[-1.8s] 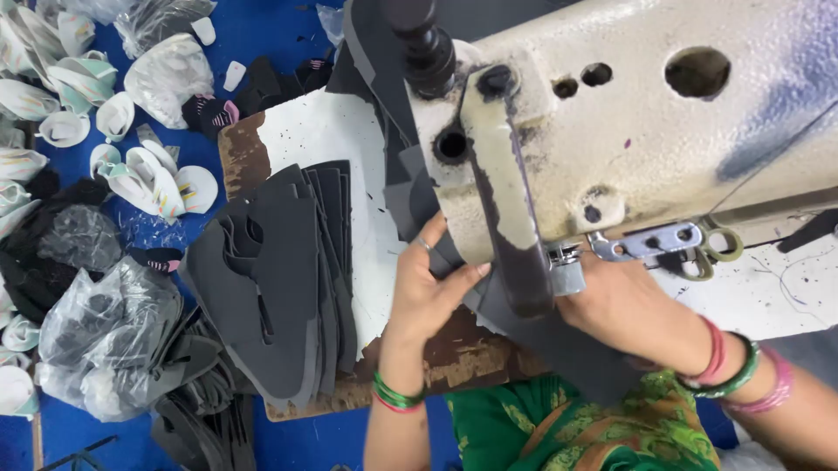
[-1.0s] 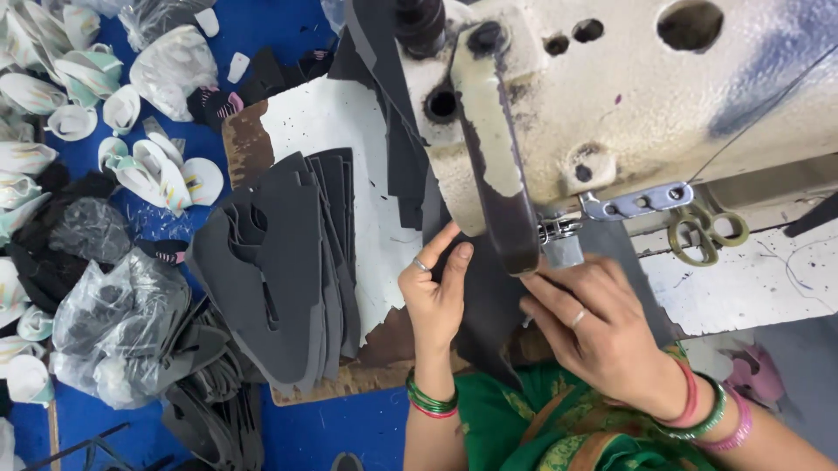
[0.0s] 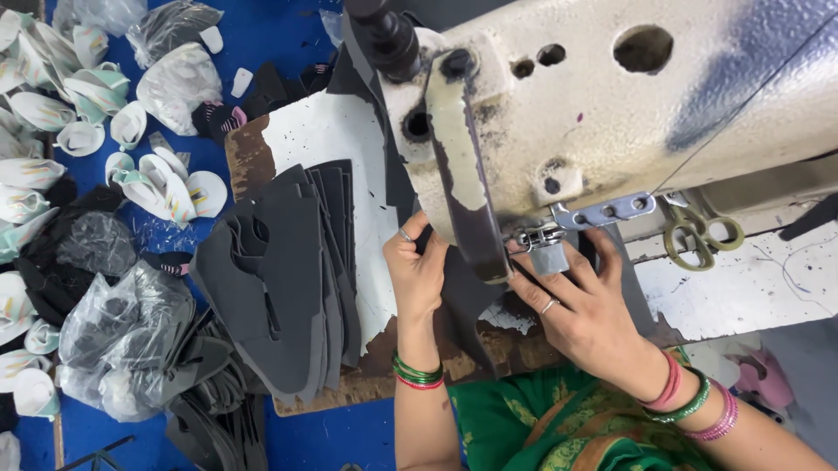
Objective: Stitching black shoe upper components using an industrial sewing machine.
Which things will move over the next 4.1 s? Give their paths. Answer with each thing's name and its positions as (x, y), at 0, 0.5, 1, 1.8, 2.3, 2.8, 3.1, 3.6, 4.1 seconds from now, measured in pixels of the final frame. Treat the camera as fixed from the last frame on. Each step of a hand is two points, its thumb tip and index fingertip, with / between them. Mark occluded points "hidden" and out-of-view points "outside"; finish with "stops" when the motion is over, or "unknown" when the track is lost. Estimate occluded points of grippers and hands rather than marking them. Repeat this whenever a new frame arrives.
black shoe upper with grey edge: (491, 288) (478, 284) (450, 252) (493, 151) stops
black shoe upper with grey edge: (264, 288) (264, 288) (264, 288) (244, 320) (296, 395) outside outside (576, 356) (561, 374)
left hand: (446, 222)/(448, 207) (440, 203)/(439, 196) (418, 170)/(405, 143) (249, 323)/(193, 354) (268, 404)/(259, 380) outside outside (524, 427)/(515, 401) (500, 352)/(490, 330)
right hand: (547, 300)/(513, 274) (547, 282)/(503, 254) (560, 285)/(558, 278) (660, 298)/(660, 295) (456, 421)/(421, 363) (443, 458)/(431, 443) (453, 461)/(447, 441) (658, 333)/(655, 305) (623, 348)/(599, 280)

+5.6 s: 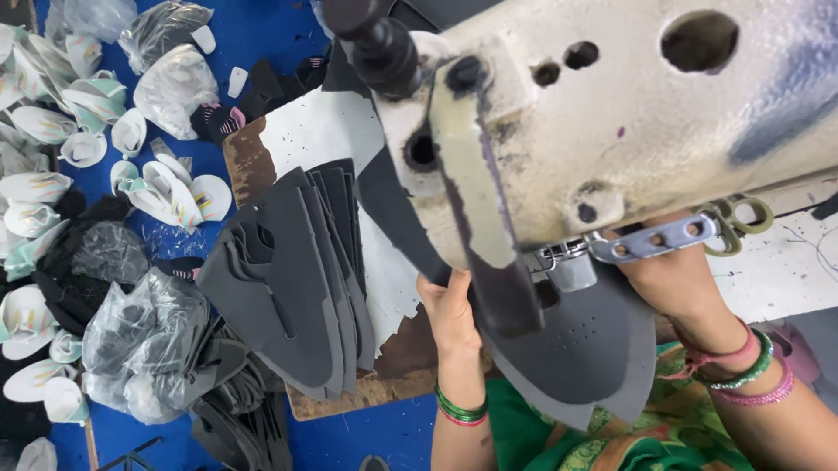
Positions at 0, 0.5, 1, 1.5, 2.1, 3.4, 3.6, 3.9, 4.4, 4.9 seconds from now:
black shoe upper with grey edge: (347, 72) (347, 72) outside outside outside (373, 110) stops
black shoe upper with grey edge: (550, 321) (570, 316) (545, 267) (545, 267) (545, 267) (492, 273) (492, 278) (512, 293) (511, 290) (498, 282)
scissors with olive handles: (731, 225) (728, 211) (727, 202) (694, 239) (727, 218) (742, 267) stops
left hand: (468, 261)/(452, 241) (435, 228)/(414, 225) (420, 184)/(403, 174) outside (389, 76)/(375, 57) (530, 361)/(533, 357) (530, 368)/(530, 376) (486, 315)/(473, 310) (488, 327)/(435, 288) (516, 315)/(491, 281)
right hand: (604, 236)/(611, 234) (717, 231)/(721, 222) (732, 206)/(709, 188) (687, 251)/(616, 228) (680, 236)/(691, 162) (554, 309)/(535, 269) (571, 334)/(535, 275) (542, 321)/(536, 281) (549, 297)/(546, 292) (540, 298)/(540, 299)

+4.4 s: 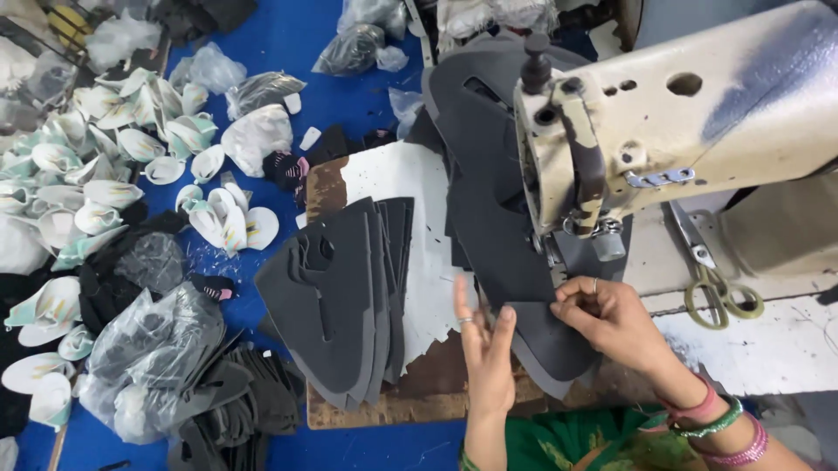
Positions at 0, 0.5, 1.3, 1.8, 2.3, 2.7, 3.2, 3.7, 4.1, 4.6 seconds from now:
black shoe upper with grey edge: (530, 288) (523, 276) (540, 291) (546, 312) (539, 324) (545, 333) (551, 343) (532, 319) (545, 306) (556, 316)
left hand: (509, 314)/(469, 281) (532, 306)/(515, 279) (531, 296)/(510, 271) (531, 285)/(514, 263) (525, 274)/(515, 264) (495, 271)/(501, 262) (479, 255)/(483, 242) (521, 237)/(533, 203) (552, 351)/(493, 311) (554, 298)/(513, 264)
right hand: (560, 307)/(557, 305) (552, 303)/(552, 306) (564, 306)/(560, 283) (570, 316)/(554, 281) (566, 304)/(557, 261) (571, 304)/(557, 277) (586, 323)/(583, 315) (601, 315)/(599, 294) (628, 302)/(636, 295) (630, 308)/(639, 301)

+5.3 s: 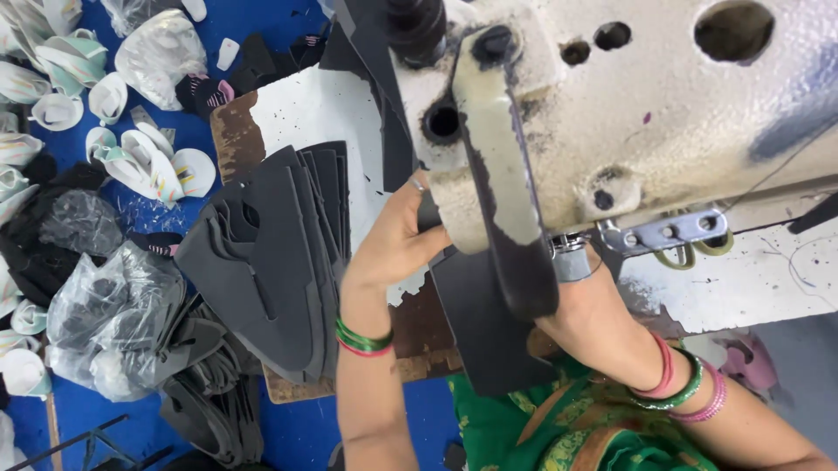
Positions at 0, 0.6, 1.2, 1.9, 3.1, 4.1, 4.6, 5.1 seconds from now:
black shoe upper with grey edge: (491, 294) (493, 289) (490, 272) (462, 236) (467, 182) stops
black shoe upper with grey edge: (253, 268) (253, 268) (253, 268) (253, 268) (221, 311) (413, 385) (448, 400) (568, 289)
left hand: (458, 236)/(473, 192) (467, 242)/(459, 222) (461, 210)/(457, 190) (444, 170)/(451, 151) (233, 312)/(198, 343) (360, 436)/(345, 412) outside/(363, 443) (510, 304)/(503, 285)
right hand: (526, 292)/(515, 255) (534, 314)/(526, 273) (552, 292)/(519, 267) (540, 259)/(490, 229) (609, 259)/(611, 248) (486, 357)/(469, 340) (564, 387)/(554, 365) (641, 313)/(662, 265)

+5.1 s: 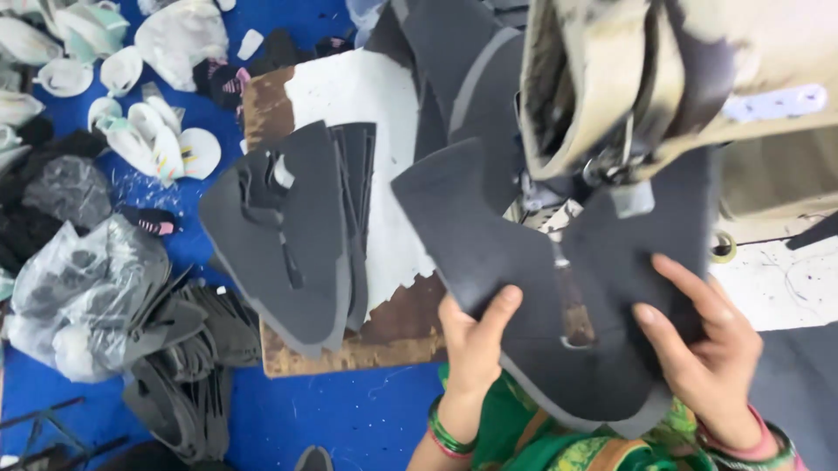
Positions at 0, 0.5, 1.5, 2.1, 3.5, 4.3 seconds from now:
black shoe upper with grey edge: (498, 105) (498, 105) hidden outside outside outside
black shoe upper with grey edge: (570, 288) (544, 291) (551, 305) (517, 239) (539, 257) (530, 262)
scissors with olive handles: (720, 245) (720, 245) (720, 245) (700, 208) (729, 210) (737, 220)
left hand: (518, 292)/(511, 275) (496, 249)/(486, 239) (445, 263)/(439, 230) (434, 124)/(429, 105) (503, 234)/(459, 185) (526, 226)/(487, 193)
right hand: (639, 309)/(661, 264) (620, 271)/(633, 233) (679, 228)/(674, 222) (708, 207)/(697, 200) (726, 230)/(749, 222) (574, 277)/(562, 242)

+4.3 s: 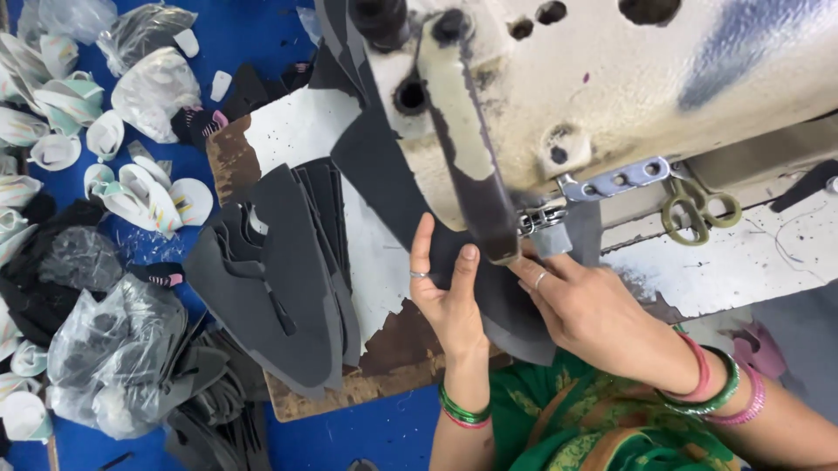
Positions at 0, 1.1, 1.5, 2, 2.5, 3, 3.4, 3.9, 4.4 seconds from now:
black shoe upper with grey edge: (504, 268) (514, 290) (510, 282) (498, 263) (515, 266) (525, 276) (524, 323) (497, 290) (491, 296)
left hand: (474, 248)/(432, 219) (457, 201)/(451, 181) (439, 166)/(434, 133) (445, 315)/(383, 298) (508, 273)/(461, 239) (483, 261)/(466, 254) (445, 242)/(444, 206) (459, 249)/(446, 229) (454, 241)/(448, 225)
right hand: (530, 294)/(512, 260) (552, 269)/(553, 262) (552, 266)/(554, 259) (583, 246)/(586, 237) (586, 262)/(571, 250) (577, 266)/(576, 251) (545, 279)/(536, 256) (531, 276)/(532, 264) (539, 305)/(522, 278)

